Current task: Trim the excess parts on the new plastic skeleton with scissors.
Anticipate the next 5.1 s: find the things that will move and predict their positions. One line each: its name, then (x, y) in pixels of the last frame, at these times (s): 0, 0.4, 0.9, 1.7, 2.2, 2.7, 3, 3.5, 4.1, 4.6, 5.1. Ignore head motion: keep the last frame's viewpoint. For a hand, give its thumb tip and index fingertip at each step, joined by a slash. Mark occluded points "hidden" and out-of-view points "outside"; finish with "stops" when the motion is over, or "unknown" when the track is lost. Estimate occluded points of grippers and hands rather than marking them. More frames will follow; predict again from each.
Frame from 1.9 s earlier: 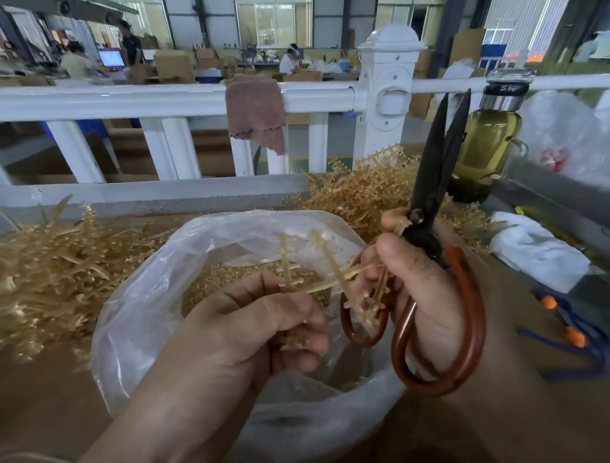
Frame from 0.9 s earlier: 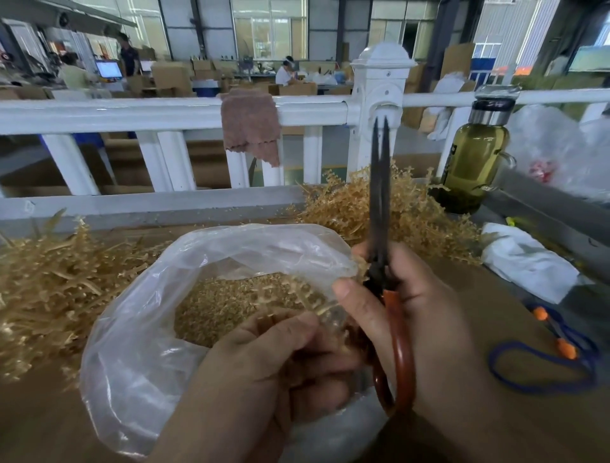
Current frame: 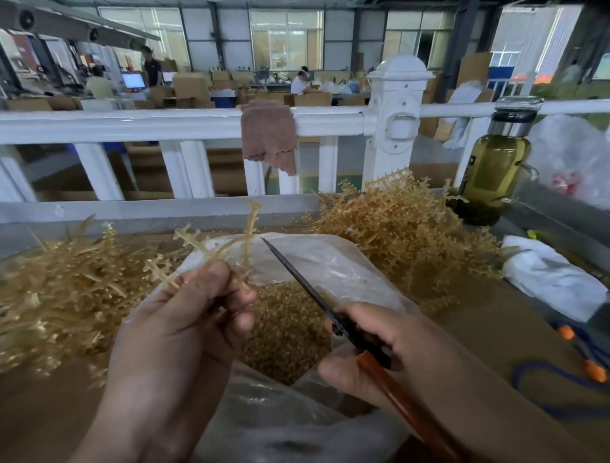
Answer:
black scissors with red-brown handles: (355, 336) (347, 349) (344, 343) (355, 341) (352, 338) (351, 338) (351, 339) (351, 336) (348, 338) (351, 338) (345, 343)
amber branched plastic skeleton: (215, 258) (199, 257) (206, 253) (213, 255) (214, 254) (218, 254) (218, 255) (216, 255) (223, 256) (229, 259) (223, 260)
left hand: (226, 268)/(232, 277) (218, 266)/(219, 272) (222, 261)/(223, 265) (228, 269)/(231, 265) (229, 269)/(234, 266) (235, 270)/(240, 269) (232, 273)/(241, 272) (245, 268)/(236, 280) (239, 271)/(230, 267) (241, 283)/(235, 277) (216, 267)/(228, 271)
right hand: (327, 370)/(319, 322) (314, 390)/(339, 347) (319, 384)/(329, 339) (326, 379)/(331, 340) (326, 374)/(341, 344) (326, 369)/(350, 350) (326, 374)/(351, 354) (327, 372)/(343, 346) (318, 382)/(343, 349) (326, 377)/(348, 353) (314, 380)/(341, 356)

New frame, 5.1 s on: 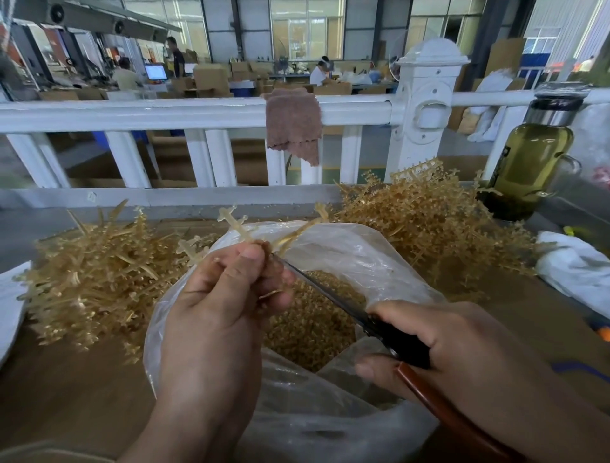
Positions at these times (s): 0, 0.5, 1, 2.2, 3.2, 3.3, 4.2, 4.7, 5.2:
amber branched plastic skeleton: (261, 244) (259, 246) (263, 246) (273, 253) (279, 259) (281, 259) (280, 259) (283, 261) (282, 265)
left hand: (254, 252)/(266, 256) (260, 255)/(265, 260) (266, 260)/(266, 261) (270, 264)/(273, 263) (273, 259)/(278, 269) (274, 260)/(278, 264) (272, 260)/(273, 265) (275, 264)/(273, 268) (272, 264)/(280, 281)
right hand: (353, 367)/(377, 345) (351, 370)/(360, 338) (352, 366)/(364, 330) (347, 361)/(386, 349) (370, 366)/(375, 335) (371, 365)/(373, 332) (361, 362)/(369, 329) (364, 360)/(378, 342) (358, 363)/(379, 337)

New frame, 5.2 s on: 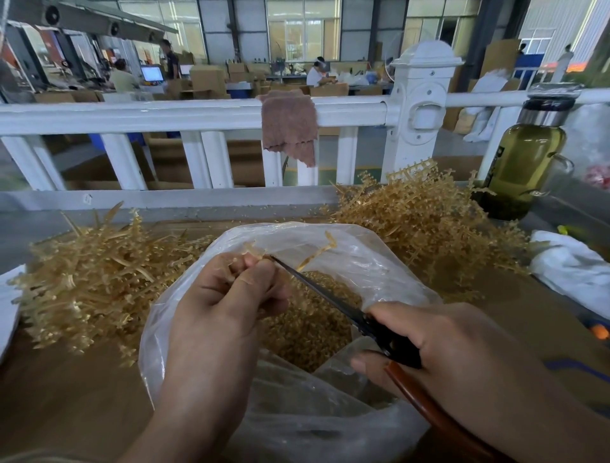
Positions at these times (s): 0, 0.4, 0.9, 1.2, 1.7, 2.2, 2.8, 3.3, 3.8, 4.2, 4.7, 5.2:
black scissors with red-brown handles: (377, 332) (378, 329) (382, 329) (381, 332) (380, 333) (374, 336) (377, 330) (379, 334) (377, 317) (386, 302) (408, 290) (399, 288)
amber branched plastic skeleton: (276, 267) (283, 272) (286, 271) (289, 278) (296, 287) (293, 292) (304, 297) (307, 297) (311, 290) (320, 301) (346, 304) (328, 286)
left hand: (266, 266)/(274, 283) (265, 260)/(278, 269) (274, 260)/(281, 272) (277, 264)/(283, 279) (273, 265)/(283, 275) (264, 263)/(278, 273) (275, 263)/(288, 277) (272, 261)/(290, 278) (270, 263)/(280, 264) (290, 270)/(304, 275) (373, 340)/(373, 341) (347, 318)/(346, 316)
right hand: (353, 365)/(374, 338) (353, 366)/(370, 332) (356, 356)/(387, 343) (359, 358)/(379, 344) (356, 359)/(382, 348) (349, 368)/(373, 344) (351, 357)/(374, 335) (354, 355)/(375, 346) (351, 340)/(352, 323) (348, 344)/(347, 290) (361, 323)/(367, 274) (364, 323)/(363, 273)

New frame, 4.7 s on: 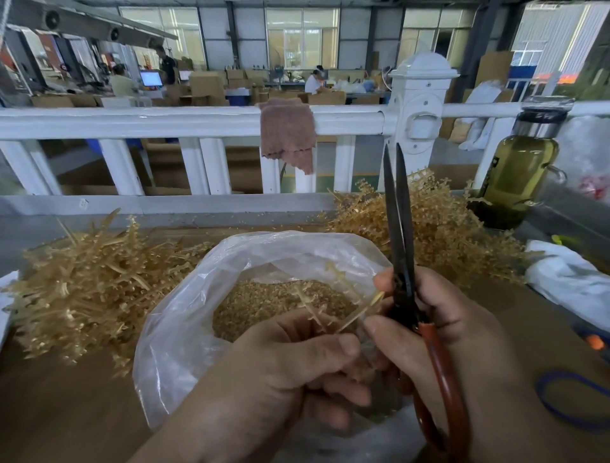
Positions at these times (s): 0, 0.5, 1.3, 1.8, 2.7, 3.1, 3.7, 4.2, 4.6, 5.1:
black scissors with red-brown handles: (405, 302) (396, 299) (384, 336) (380, 341) (378, 341) (381, 345) (374, 341) (375, 341) (376, 349) (371, 351)
amber branched plastic skeleton: (343, 315) (326, 296) (252, 240) (256, 236) (281, 253) (279, 249) (274, 249) (274, 251) (276, 252) (281, 261)
left hand: (370, 352)/(370, 352) (345, 329)/(344, 327) (268, 273)/(263, 269) (263, 270)/(257, 271) (269, 272)/(258, 278) (272, 277)/(261, 279) (270, 276)/(271, 277) (275, 283)/(274, 280) (277, 283)/(274, 282) (260, 269)/(269, 279)
right hand: (358, 333)/(365, 285) (361, 335)/(360, 284) (353, 366)/(349, 340) (355, 374)/(352, 329) (357, 376)/(357, 339) (362, 378)/(365, 348) (352, 374)/(367, 345) (356, 370)/(368, 341) (349, 373)/(367, 360) (354, 374)/(355, 338)

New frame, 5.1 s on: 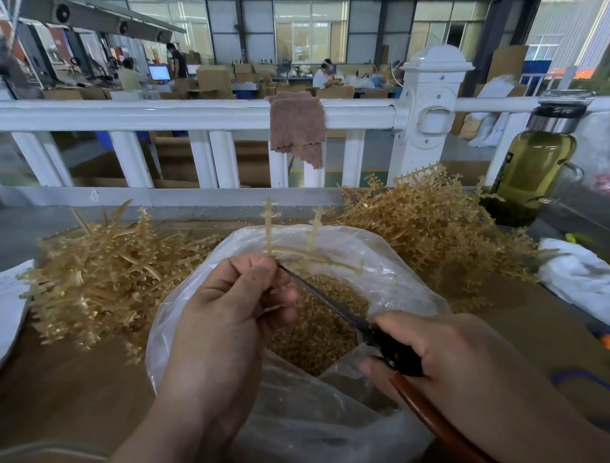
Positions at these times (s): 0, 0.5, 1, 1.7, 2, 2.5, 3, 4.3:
black scissors with red-brown handles: (379, 342) (374, 343) (372, 340) (390, 336) (384, 335) (386, 335) (386, 333) (400, 311)
amber branched plastic skeleton: (291, 251) (287, 248) (297, 254) (312, 276) (290, 249) (292, 244) (295, 244) (273, 247)
left hand: (270, 259)/(279, 269) (269, 260)/(277, 268) (282, 269)/(288, 276) (296, 287)/(310, 298) (281, 266)/(281, 283) (280, 264)/(284, 278) (286, 265)/(290, 279) (268, 270)/(276, 286)
right hand: (363, 364)/(363, 329) (342, 371)/(368, 345) (345, 364)/(365, 341) (368, 353)/(393, 342) (365, 365)/(383, 347) (363, 366)/(373, 338) (361, 366)/(376, 343) (379, 329)/(389, 310)

